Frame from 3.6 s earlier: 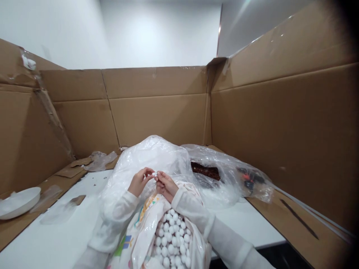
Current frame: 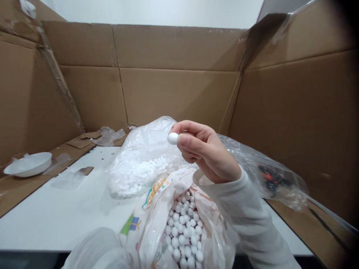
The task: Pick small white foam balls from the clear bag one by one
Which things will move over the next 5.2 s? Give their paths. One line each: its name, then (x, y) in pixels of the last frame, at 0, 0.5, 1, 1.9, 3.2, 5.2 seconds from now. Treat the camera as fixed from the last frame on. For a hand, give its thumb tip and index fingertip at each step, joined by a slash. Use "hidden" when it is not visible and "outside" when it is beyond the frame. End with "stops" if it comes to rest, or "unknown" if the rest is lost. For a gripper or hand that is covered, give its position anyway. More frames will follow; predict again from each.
small white foam ball: (173, 138) (206, 119) (162, 109) (158, 112) (193, 112) hidden
right hand: (177, 137)/(173, 137) (211, 116)/(199, 123) (194, 116)/(186, 118) (185, 118)/(178, 122) (192, 119)/(197, 123) (203, 108)/(203, 114)

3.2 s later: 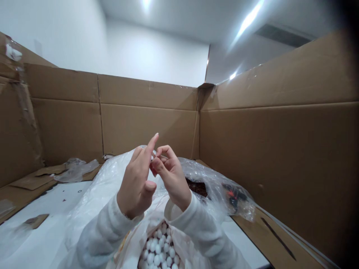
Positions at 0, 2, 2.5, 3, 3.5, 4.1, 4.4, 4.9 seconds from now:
small white foam ball: hidden hidden (153, 158) (156, 160) (157, 160) (155, 173) hidden hidden
left hand: (150, 186)/(158, 136) (136, 191)/(140, 190) (154, 159)/(154, 166) (157, 161)/(159, 169) (157, 161)/(156, 170) (159, 174)/(150, 183) (148, 193)/(153, 189) (133, 194)/(137, 192)
right hand: (154, 158)/(159, 159) (167, 145)/(168, 149) (171, 146)/(170, 153) (164, 153)/(164, 162) (163, 156)/(160, 156) (172, 151)/(172, 150) (175, 162)/(183, 153) (169, 158)/(177, 152)

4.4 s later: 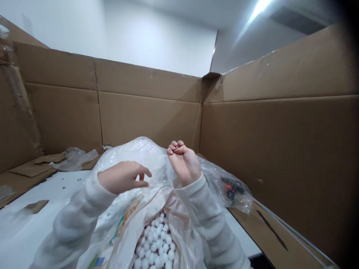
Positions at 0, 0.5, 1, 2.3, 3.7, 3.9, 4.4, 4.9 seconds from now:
small white foam ball: hidden hidden hidden (143, 165) (160, 148) (161, 147) hidden hidden
left hand: (147, 184)/(152, 180) (132, 184)/(136, 182) (144, 167)/(141, 170) (143, 169)/(143, 169) (162, 148)/(161, 166) (163, 148)/(163, 164) (154, 174)/(144, 180) (138, 178)/(138, 182)
right hand: (176, 153)/(184, 145) (169, 149)/(178, 143) (169, 139)/(170, 139) (167, 139)/(160, 129) (170, 145)/(175, 143) (168, 144)/(173, 142) (190, 141)/(196, 128) (184, 134)/(190, 127)

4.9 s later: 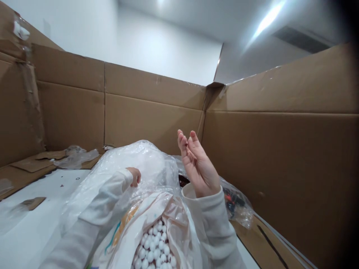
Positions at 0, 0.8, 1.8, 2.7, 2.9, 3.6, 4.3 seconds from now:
small white foam ball: hidden (159, 148) (165, 153) (159, 154) (157, 154) stops
left hand: (138, 181)/(137, 185) (162, 149)/(161, 149) (168, 154)/(168, 153) (173, 161)/(171, 162) (168, 152)/(166, 152) (162, 148)/(165, 146) (145, 147)/(172, 139)
right hand: (189, 141)/(194, 135) (171, 147)/(175, 144) (179, 147)/(181, 147) (183, 145)/(179, 143) (175, 143)/(171, 143) (165, 150)/(165, 155) (164, 150)/(163, 156)

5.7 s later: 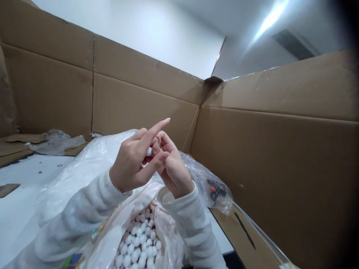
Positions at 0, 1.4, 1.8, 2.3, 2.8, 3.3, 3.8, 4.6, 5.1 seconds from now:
left hand: (169, 154)/(170, 121) (148, 258)/(141, 266) (113, 185)/(118, 181) (102, 185)/(107, 184) (106, 183)/(107, 183) (138, 183)/(137, 180) (138, 186)/(136, 183) (143, 179)/(145, 177) (166, 199)/(173, 198)
right hand: (155, 142)/(158, 146) (180, 224)/(179, 225) (184, 215)/(182, 221) (148, 190)/(143, 196) (142, 178)/(140, 183) (145, 178)/(143, 181) (142, 180)/(141, 184) (150, 176)/(139, 186) (173, 196)/(159, 211)

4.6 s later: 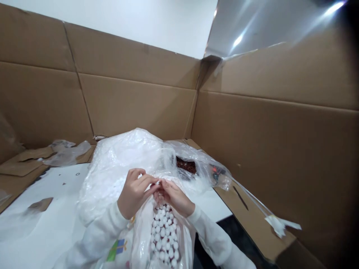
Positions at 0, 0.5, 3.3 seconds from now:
printed plastic bag of foam balls: (160, 230) (160, 230) (141, 202)
left hand: (157, 183)/(158, 180) (181, 201)/(186, 199) (117, 228)/(117, 202)
right hand: (162, 178)/(155, 187) (185, 194)/(176, 208) (138, 237)/(155, 198)

